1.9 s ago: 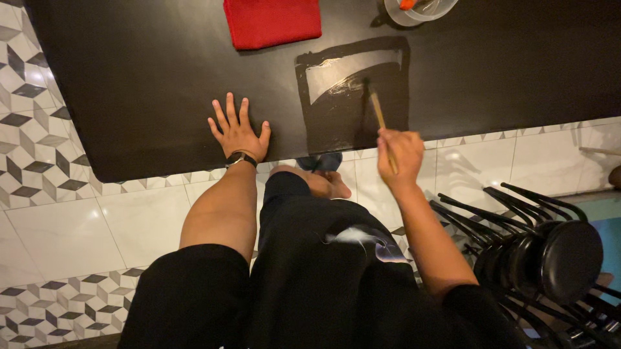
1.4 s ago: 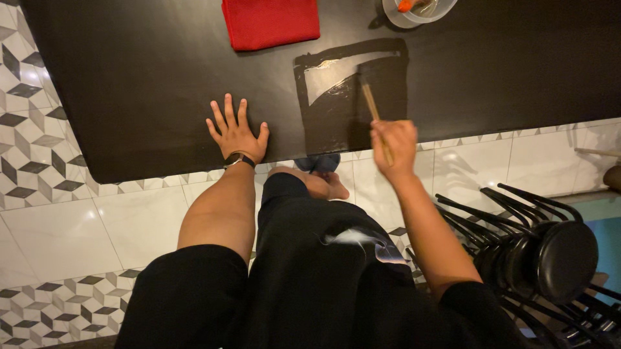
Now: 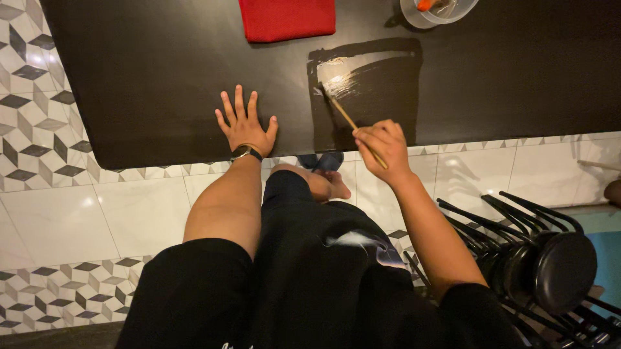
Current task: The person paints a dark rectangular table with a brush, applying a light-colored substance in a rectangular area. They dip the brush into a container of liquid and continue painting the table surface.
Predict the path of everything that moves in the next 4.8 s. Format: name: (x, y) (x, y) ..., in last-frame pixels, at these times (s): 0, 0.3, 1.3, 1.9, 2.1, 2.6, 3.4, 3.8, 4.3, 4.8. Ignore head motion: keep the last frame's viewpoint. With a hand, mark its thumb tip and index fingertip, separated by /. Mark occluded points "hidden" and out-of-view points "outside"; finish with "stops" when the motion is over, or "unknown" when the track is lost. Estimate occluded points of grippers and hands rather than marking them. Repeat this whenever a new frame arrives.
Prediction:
thin wooden-handled paintbrush: (353, 126) (409, 100) (366, 119) (359, 115) (359, 120) (350, 104) (356, 96) (340, 100) (326, 102) (323, 103)
right hand: (360, 141)/(358, 134) (407, 115)/(406, 107) (373, 134)/(372, 129) (362, 131)/(360, 124) (360, 130)/(358, 122) (352, 121)/(350, 115) (355, 113)/(355, 105) (341, 116)/(339, 108) (327, 118)/(325, 110) (324, 119)/(321, 111)

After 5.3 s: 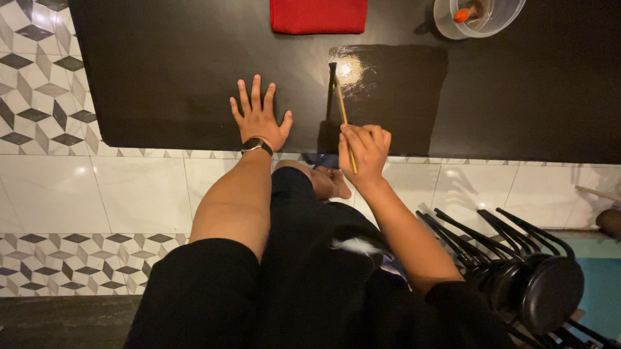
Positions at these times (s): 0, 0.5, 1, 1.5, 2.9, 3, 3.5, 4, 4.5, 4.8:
thin wooden-handled paintbrush: (344, 117) (347, 149) (351, 175) (353, 193) (353, 203) (353, 203) (352, 197) (350, 188) (350, 173) (348, 162)
left hand: (289, 114)/(270, 83) (290, 118)/(272, 86) (296, 116)/(279, 85) stops
right hand: (343, 135)/(342, 127) (345, 167)/(345, 158) (350, 190)/(351, 183) (353, 209)/(353, 201) (353, 217)/(353, 208) (352, 217)/(352, 208) (351, 211)/(351, 202) (349, 204)/(349, 196) (350, 189)/(349, 181) (348, 179)/(347, 170)

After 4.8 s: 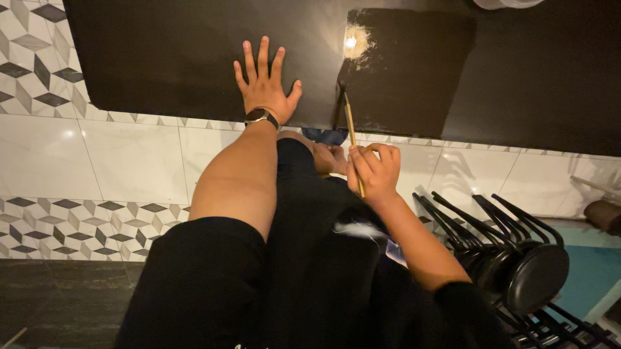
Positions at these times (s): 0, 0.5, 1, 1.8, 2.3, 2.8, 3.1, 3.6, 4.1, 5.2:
thin wooden-handled paintbrush: (353, 140) (353, 113) (354, 85) (433, 83) (421, 128) (416, 174) (412, 180) (439, 181) (450, 178) (394, 182)
left hand: (297, 84)/(280, 48) (296, 89)/(279, 53) (295, 90)/(277, 54) (294, 87)/(275, 51) (297, 84)/(278, 47) (298, 78)/(281, 42) (300, 74)/(282, 39) (298, 71)/(281, 36) stops
right hand: (352, 158)/(351, 148) (352, 132)/(352, 123) (352, 103)/(351, 93) (423, 97)/(427, 88) (417, 145)/(418, 141) (419, 185)/(419, 181) (413, 191)/(416, 190) (432, 191)/(437, 186) (441, 188)/(447, 182) (389, 195)/(392, 187)

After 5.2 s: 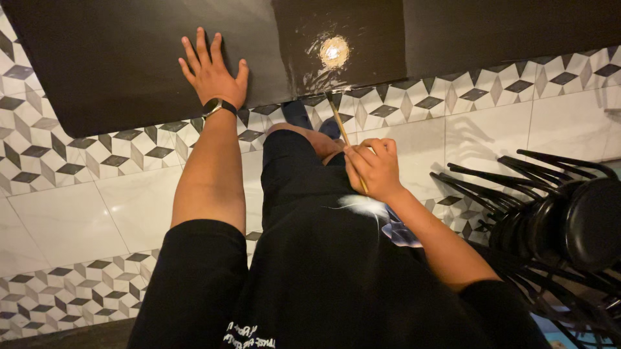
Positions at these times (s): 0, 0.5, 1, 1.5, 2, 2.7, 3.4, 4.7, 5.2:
thin wooden-handled paintbrush: (347, 142) (329, 141) (333, 131) (334, 127) (332, 121) (331, 120) (329, 108) (320, 55) (319, 50)
left hand: (242, 63)/(217, 34) (241, 65)/(216, 36) (241, 66)/(215, 37) (241, 68)/(216, 41) (241, 69)/(216, 40) (244, 72)/(219, 45) (246, 76)/(221, 48) (253, 108)/(230, 82) (254, 108)/(231, 81)
right hand: (348, 158)/(346, 148) (335, 158)/(326, 146) (341, 147)/(332, 138) (343, 141)/(337, 131) (341, 135)/(334, 126) (340, 130)/(336, 123) (339, 117)/(335, 112) (333, 70)/(327, 59) (332, 65)/(326, 54)

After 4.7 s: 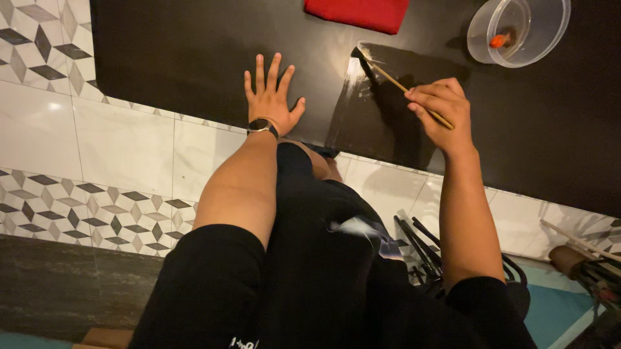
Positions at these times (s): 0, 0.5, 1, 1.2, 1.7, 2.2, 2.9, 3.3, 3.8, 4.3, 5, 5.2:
thin wooden-handled paintbrush: (404, 89) (405, 85) (402, 85) (400, 91) (399, 147) (426, 181) (447, 187) (421, 157) (415, 128) (415, 119) (463, 83) (498, 32)
left hand: (301, 100)/(290, 66) (301, 100)/(290, 65) (301, 99)/(290, 63) (301, 98)/(290, 62) (302, 95)/(291, 59) (306, 92)/(294, 58) (304, 88)/(292, 54) (305, 89)/(293, 53) (310, 88)/(298, 53) (310, 90)/(298, 54) (331, 87)/(305, 56) (333, 99)/(304, 76)
right hand: (408, 107)/(409, 96) (409, 102)/(410, 92) (406, 103)/(406, 92) (405, 111)/(405, 100) (402, 155)/(401, 149) (430, 184)/(431, 178) (451, 192)/(452, 187) (422, 166)/(424, 161) (419, 133)/(419, 126) (406, 122)/(416, 115) (452, 85)/(451, 79) (486, 41)/(484, 36)

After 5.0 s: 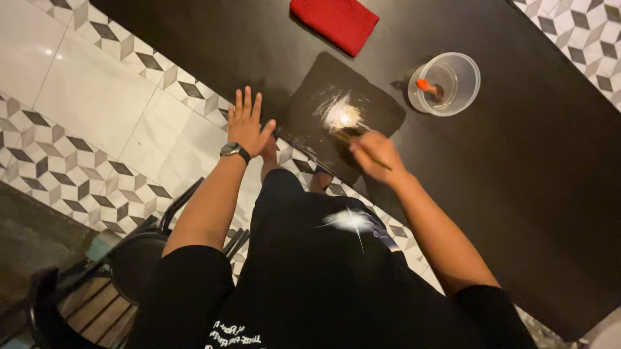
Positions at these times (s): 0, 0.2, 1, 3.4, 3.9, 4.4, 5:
thin wooden-handled paintbrush: (363, 148) (391, 120) (374, 151) (356, 138) (370, 140) (373, 139) (388, 146)
left hand: (272, 123)/(258, 93) (273, 132)/(254, 108) (280, 130)/(280, 141) unknown
right hand: (355, 147)/(356, 143) (382, 123)/(382, 120) (363, 146)/(363, 143) (356, 138)/(356, 135) (364, 139)/(366, 134) (369, 140)/(370, 133) (384, 142)/(385, 140)

